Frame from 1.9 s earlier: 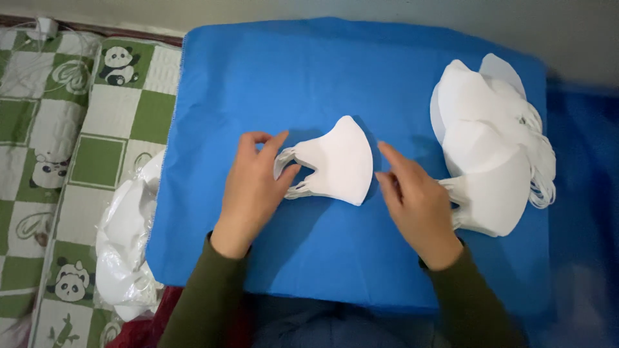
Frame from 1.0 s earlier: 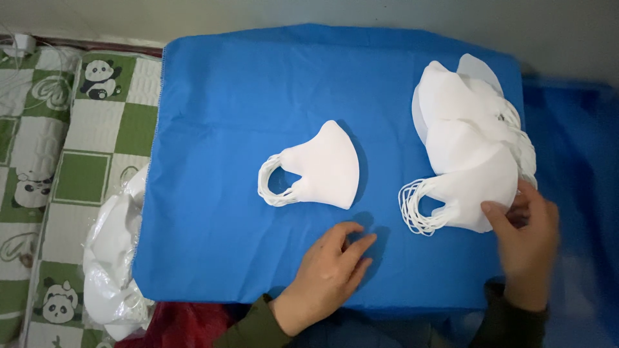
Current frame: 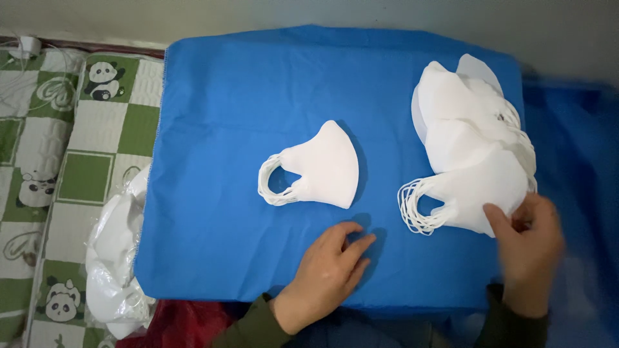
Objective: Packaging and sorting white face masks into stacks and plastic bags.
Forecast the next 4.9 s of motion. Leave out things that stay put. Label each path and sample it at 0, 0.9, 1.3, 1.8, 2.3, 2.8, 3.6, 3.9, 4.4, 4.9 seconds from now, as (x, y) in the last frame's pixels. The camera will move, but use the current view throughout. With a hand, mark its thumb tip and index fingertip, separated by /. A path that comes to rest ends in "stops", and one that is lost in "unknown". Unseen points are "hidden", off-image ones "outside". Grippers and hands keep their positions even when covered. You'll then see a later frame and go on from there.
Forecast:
white face mask: (486, 193) (328, 163) (320, 164) (319, 164) (323, 166) (323, 166) (323, 166) (323, 166) (323, 166) hidden
white face mask: hidden (467, 187) (467, 187) (467, 187) (467, 187) (475, 194) (477, 191) (464, 206) (345, 185) (315, 163)
left hand: (364, 262)/(372, 239) (272, 163)/(273, 148) (268, 167)/(265, 148) (269, 174)/(269, 151) (283, 182)/(272, 147) (370, 279)/(378, 260) (366, 274)/(376, 259) (356, 279)/(368, 249) (290, 204)/(296, 177) (267, 166)/(268, 147)
right hand: (488, 211)/(519, 199) (358, 170)/(367, 130) (344, 170)/(345, 140) (343, 173)/(338, 147) (415, 197)/(426, 167) (483, 206)/(513, 187) (483, 206)/(512, 193) (501, 230)/(510, 224) (386, 197)/(395, 154) (353, 165)/(338, 144)

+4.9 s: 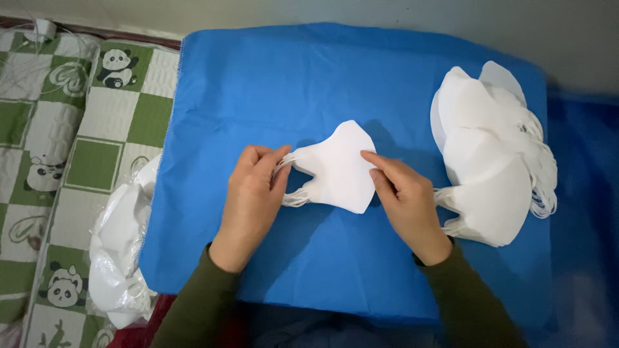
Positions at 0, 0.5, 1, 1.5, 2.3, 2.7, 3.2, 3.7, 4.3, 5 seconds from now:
white face mask: (496, 204) (496, 204) (496, 204) (496, 204) (502, 209) (487, 238) (373, 183) (338, 169) (338, 170) (344, 172)
left hand: (287, 166)/(289, 148) (287, 176)/(285, 148) (291, 175)/(282, 143) (353, 264)/(356, 226) (364, 272)/(371, 247) (365, 271)/(372, 234) (298, 192)/(302, 168) (284, 172)/(287, 152) (283, 178)/(285, 152) (337, 240)/(341, 207)
right hand: (375, 170)/(361, 149) (370, 171)/(357, 152) (371, 176)/(361, 152) (516, 223)/(556, 202) (504, 221)/(539, 213) (521, 261)/(536, 254) (402, 197)/(423, 156) (366, 171)/(358, 152) (364, 175)/(352, 157) (479, 209)/(492, 186)

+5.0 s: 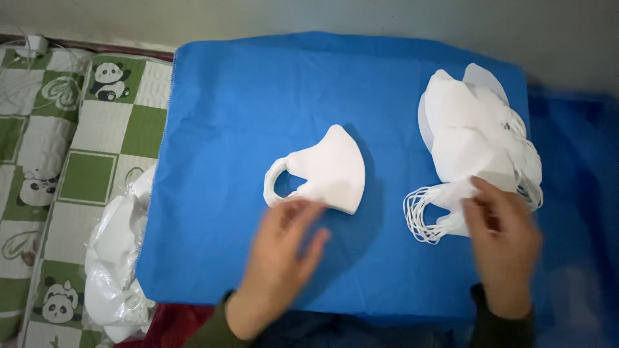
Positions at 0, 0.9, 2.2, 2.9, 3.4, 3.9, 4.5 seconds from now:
white face mask: (467, 198) (493, 203) (336, 179) (325, 174) stops
left hand: (327, 239)/(329, 206) (371, 285)/(380, 273) (272, 177)/(279, 158) (270, 177)/(273, 161) (272, 183)/(271, 161) (285, 189)/(265, 151) (371, 283)/(378, 263)
right hand: (464, 204)/(474, 181) (504, 218)/(525, 219) (371, 193)/(360, 166) (355, 185)/(346, 161) (351, 187)/(345, 161) (381, 199)/(382, 166) (478, 226)/(516, 198)

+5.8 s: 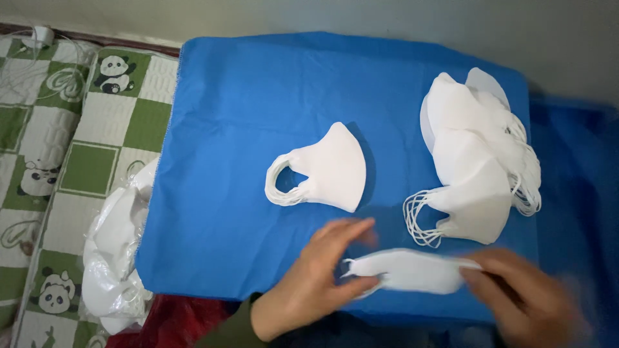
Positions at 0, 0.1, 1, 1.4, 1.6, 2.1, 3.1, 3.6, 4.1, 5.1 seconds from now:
white face mask: (416, 270) (399, 230) (332, 169) (330, 170) (333, 171) (333, 171) (333, 171) (333, 171) hidden hidden
white face mask: (476, 204) (476, 204) (476, 204) (476, 204) (476, 204) (476, 204) (472, 227) (396, 228) (331, 169) (332, 173)
left hand: (371, 284)/(371, 225) (346, 256)/(350, 231) (279, 176)/(278, 155) (277, 176)/(278, 156) (283, 178)/(275, 150) (375, 287)/(385, 262) (377, 283)/(384, 256) (328, 243)/(330, 223) (274, 170)/(278, 153) (279, 179)/(267, 151)
right hand: (467, 283)/(468, 265) (437, 254)/(444, 225) (358, 177)/(355, 154) (356, 180)/(351, 158) (365, 185)/(363, 159) (489, 227)/(532, 203) (509, 260)/(513, 252) (430, 256)/(439, 208) (367, 180)/(357, 157) (363, 183)/(358, 158)

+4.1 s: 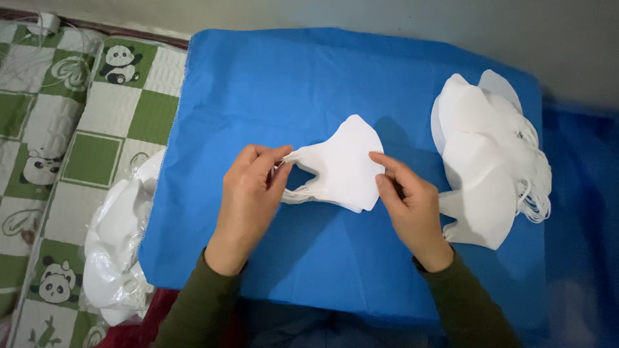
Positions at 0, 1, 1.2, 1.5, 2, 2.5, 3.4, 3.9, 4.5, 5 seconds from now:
white face mask: (486, 208) (486, 208) (486, 208) (486, 208) (488, 211) (483, 215) (486, 218) (437, 272) (362, 172) (346, 164)
left hand: (288, 164)/(293, 147) (292, 173)/(281, 144) (315, 204)/(312, 173) (389, 293)/(401, 276) (390, 297)/(400, 284) (389, 295)/(399, 282) (387, 293)/(399, 277) (396, 276)/(395, 236) (295, 171)/(305, 152) (291, 167)/(291, 147)
right hand: (381, 177)/(371, 154) (377, 180)/(373, 155) (425, 200)/(432, 171) (502, 224)/(532, 202) (490, 229)/(525, 207) (502, 226)/(521, 224) (517, 235)/(528, 235) (478, 289)/(493, 269) (397, 185)/(392, 157) (376, 172)/(368, 150)

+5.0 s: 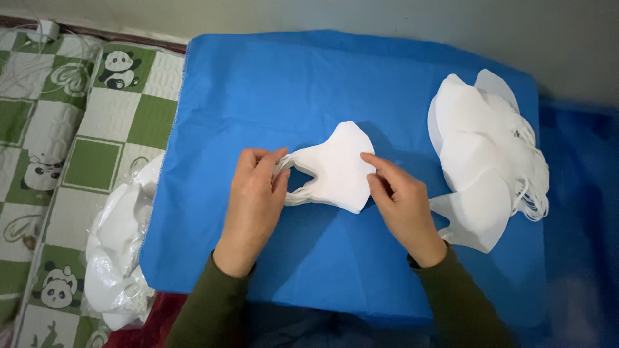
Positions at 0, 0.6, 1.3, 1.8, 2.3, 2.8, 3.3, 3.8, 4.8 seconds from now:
white face mask: (479, 211) (479, 211) (476, 216) (485, 227) (407, 250) (342, 171) (334, 171) (339, 174) (341, 173)
left hand: (285, 172)/(285, 151) (294, 176)/(280, 145) (388, 295)/(397, 275) (383, 292)/(393, 270) (347, 268)/(357, 240) (284, 169)/(285, 151) (286, 173)/(282, 153) (344, 162)/(318, 141) (342, 161)/(331, 129)
right hand: (371, 175)/(362, 153) (387, 178)/(384, 151) (486, 230)/(531, 210) (511, 248)/(517, 244) (446, 264)/(448, 225) (372, 180)/(367, 156) (362, 178)/(359, 154) (346, 194)/(378, 151) (347, 194)/(381, 148)

